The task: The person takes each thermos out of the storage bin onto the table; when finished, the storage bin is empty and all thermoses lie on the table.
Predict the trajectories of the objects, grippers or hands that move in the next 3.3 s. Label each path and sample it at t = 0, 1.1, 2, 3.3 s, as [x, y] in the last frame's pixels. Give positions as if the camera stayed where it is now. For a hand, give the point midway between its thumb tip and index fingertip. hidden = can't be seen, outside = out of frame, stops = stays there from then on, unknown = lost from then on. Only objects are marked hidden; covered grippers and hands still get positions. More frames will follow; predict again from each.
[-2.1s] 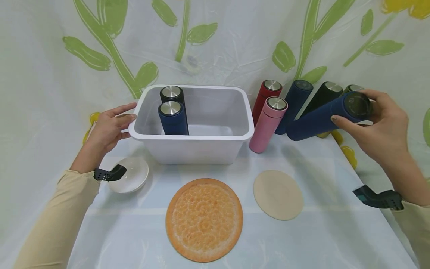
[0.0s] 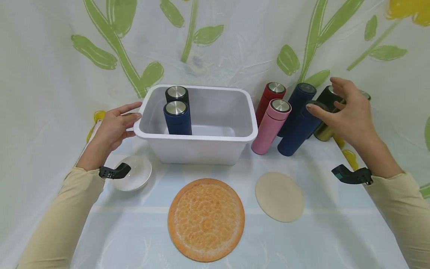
right hand: [320, 90] [258, 98] [209, 108] unknown

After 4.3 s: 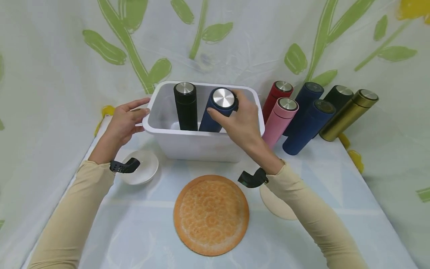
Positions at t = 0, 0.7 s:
navy thermos with silver lid: [216, 112] [246, 100]
right hand: [215, 100] [260, 90]

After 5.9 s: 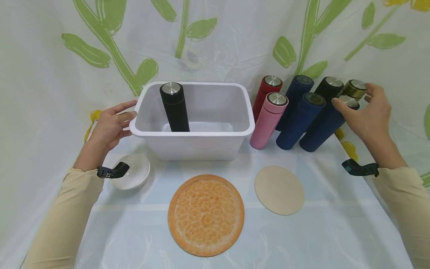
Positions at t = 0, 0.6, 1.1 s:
right hand: [352, 90] [332, 79] unknown

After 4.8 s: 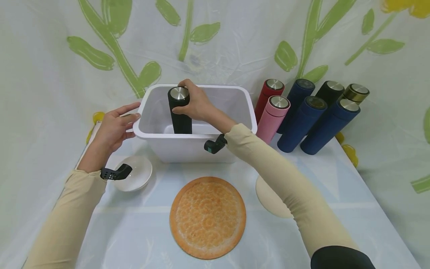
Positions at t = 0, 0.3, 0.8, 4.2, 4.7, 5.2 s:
black thermos with silver lid: [181, 111] [185, 110] [199, 111] hidden hidden hidden
right hand: [173, 98] [181, 97] [202, 103] unknown

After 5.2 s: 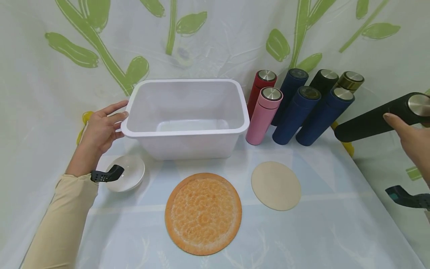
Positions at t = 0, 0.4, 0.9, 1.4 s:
black thermos with silver lid: hidden [366, 120] [353, 121] [349, 118]

